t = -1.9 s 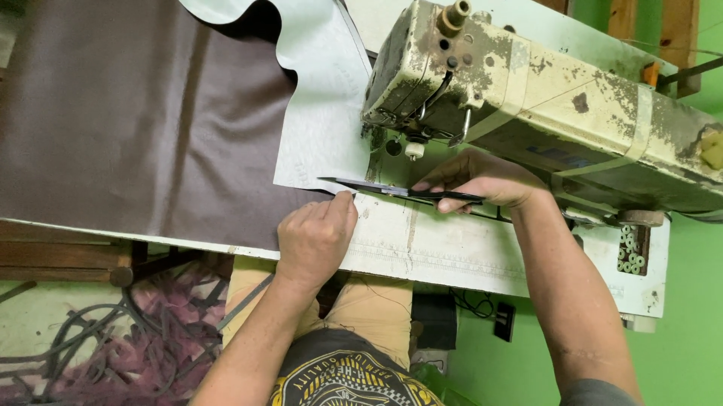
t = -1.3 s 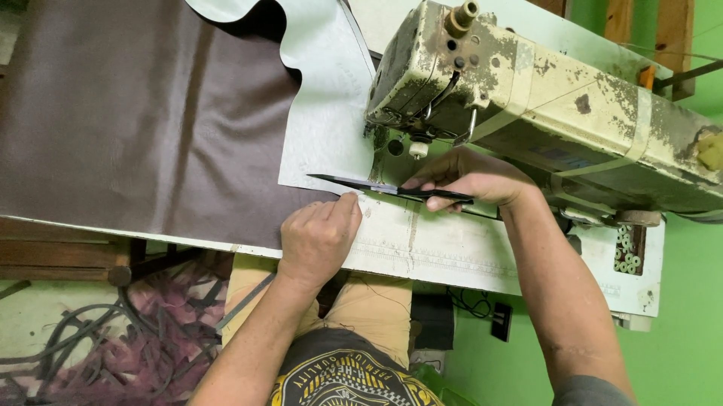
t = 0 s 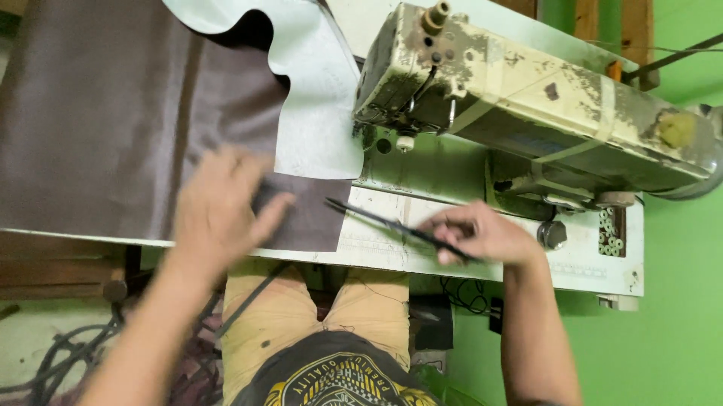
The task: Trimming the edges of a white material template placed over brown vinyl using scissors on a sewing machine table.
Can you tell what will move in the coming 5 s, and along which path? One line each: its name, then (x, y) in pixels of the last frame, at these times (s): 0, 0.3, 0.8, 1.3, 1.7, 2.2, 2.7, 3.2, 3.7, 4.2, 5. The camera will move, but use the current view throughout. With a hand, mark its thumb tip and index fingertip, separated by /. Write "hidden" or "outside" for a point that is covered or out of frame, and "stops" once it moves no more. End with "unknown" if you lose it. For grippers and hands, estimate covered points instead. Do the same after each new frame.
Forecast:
black scissors: (401, 229) (413, 259) (372, 279) (373, 253) (363, 222) (357, 218) (369, 229) (369, 232) (371, 229) (399, 243) (623, 255)
white material template: (316, 90) (317, 77) (317, 70) (316, 65) (312, 65) (312, 65) (314, 65) (315, 68) (317, 69) stops
left hand: (290, 194)/(268, 166) (324, 186)/(342, 156) (294, 159)/(339, 154) (346, 163)/(350, 168) (341, 170)/(357, 165) (351, 171)/(342, 175) (350, 172)/(333, 179) (345, 174)/(342, 175) (344, 173)/(348, 169) (327, 169)/(316, 168) (338, 170)/(350, 164)
right hand: (438, 262)/(416, 236) (435, 306)/(419, 265) (400, 313)/(359, 284) (380, 279)/(364, 249) (356, 243)/(346, 237) (350, 231)/(347, 221) (363, 250)/(364, 231) (364, 255)/(364, 235) (366, 249)/(366, 229) (391, 279)/(395, 249) (604, 268)/(610, 262)

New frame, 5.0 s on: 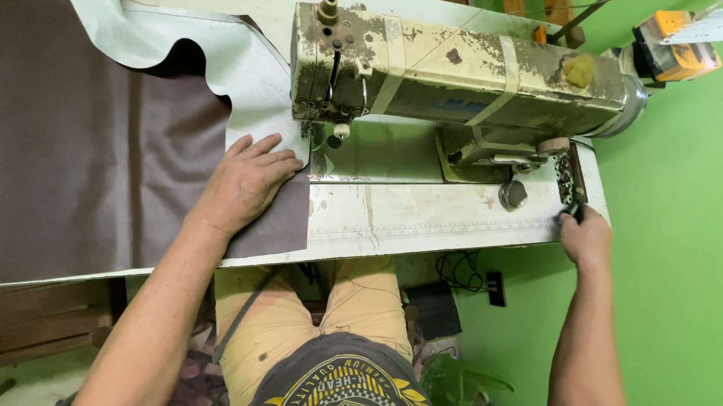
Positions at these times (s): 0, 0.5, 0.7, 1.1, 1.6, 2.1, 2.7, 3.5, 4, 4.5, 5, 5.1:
black scissors: (577, 201) (571, 197) (560, 203) stops
white material template: (251, 81) (251, 81) (250, 80) (251, 77) (249, 76) (249, 73) (248, 69) (249, 61) stops
brown vinyl sheet: (115, 152) (115, 152) (115, 152) (115, 152) (109, 152) (111, 150) (116, 144) (119, 137) stops
left hand: (288, 172)/(300, 165) (292, 174)/(298, 164) (288, 175)/(299, 165) (289, 176)/(298, 165) (290, 175)/(299, 163) (291, 171)/(298, 160) (293, 163)/(299, 153) (295, 156)/(302, 143) (295, 153)/(296, 147) (294, 149)/(295, 143) (288, 146)/(290, 145) (288, 148)/(290, 148)
right hand: (565, 217)/(570, 210) (551, 217)/(562, 223) (612, 177)/(627, 168) (625, 59)/(628, 58) (639, 116)/(616, 101) (634, 112)/(616, 121) (646, 89)/(634, 97) (643, 88)/(631, 95) (618, 127)/(597, 115) (644, 82)/(634, 90) (500, 144)/(505, 140) (494, 147)/(506, 140)

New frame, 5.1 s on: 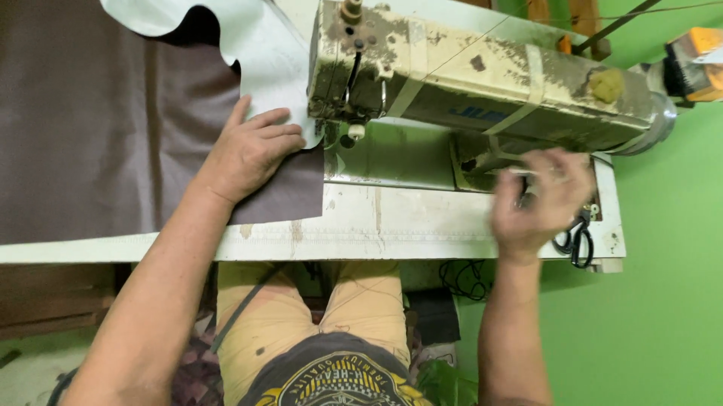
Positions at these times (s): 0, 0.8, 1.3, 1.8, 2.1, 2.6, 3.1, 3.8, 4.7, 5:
white material template: (267, 52) (261, 59) (258, 60) (259, 57) (260, 59) (258, 59) (257, 56) (258, 58) (233, 61) (223, 66)
brown vinyl sheet: (132, 121) (129, 124) (126, 122) (126, 123) (128, 125) (128, 130) (129, 129) (132, 130) (111, 136) (105, 140)
left hand: (301, 146)/(303, 146) (293, 149)/(308, 151) (298, 152)/(307, 153) (302, 151)/(309, 149) (303, 151)/(310, 149) (308, 153)/(311, 145) (310, 147)/(311, 141) (311, 143)/(308, 140) (302, 161)/(306, 159) (310, 158)/(313, 159)
right hand: (512, 160)/(524, 154) outside/(700, 103) (639, 152)/(622, 147) (640, 153)/(620, 158) (684, 119)/(669, 122) (671, 124)/(650, 119) (666, 130)/(648, 143) (660, 135)/(644, 146) (282, 258)/(292, 205) (281, 262)/(290, 209)

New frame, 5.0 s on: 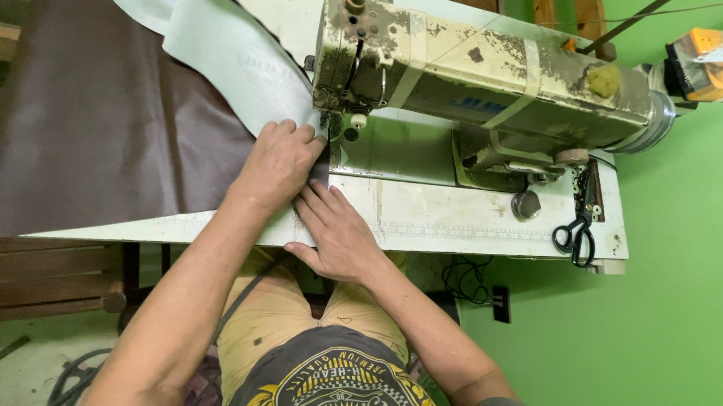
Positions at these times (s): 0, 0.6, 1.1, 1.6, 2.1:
white material template: (235, 56) (232, 74) stops
left hand: (315, 148)/(318, 150) (310, 155)/(319, 146) (312, 154)/(321, 146) (309, 150)/(320, 138) (310, 146)/(321, 135)
right hand: (284, 246)/(294, 196) (634, 148)/(611, 141) (679, 97)/(680, 128) (672, 106)/(659, 113) (663, 131)/(643, 137)

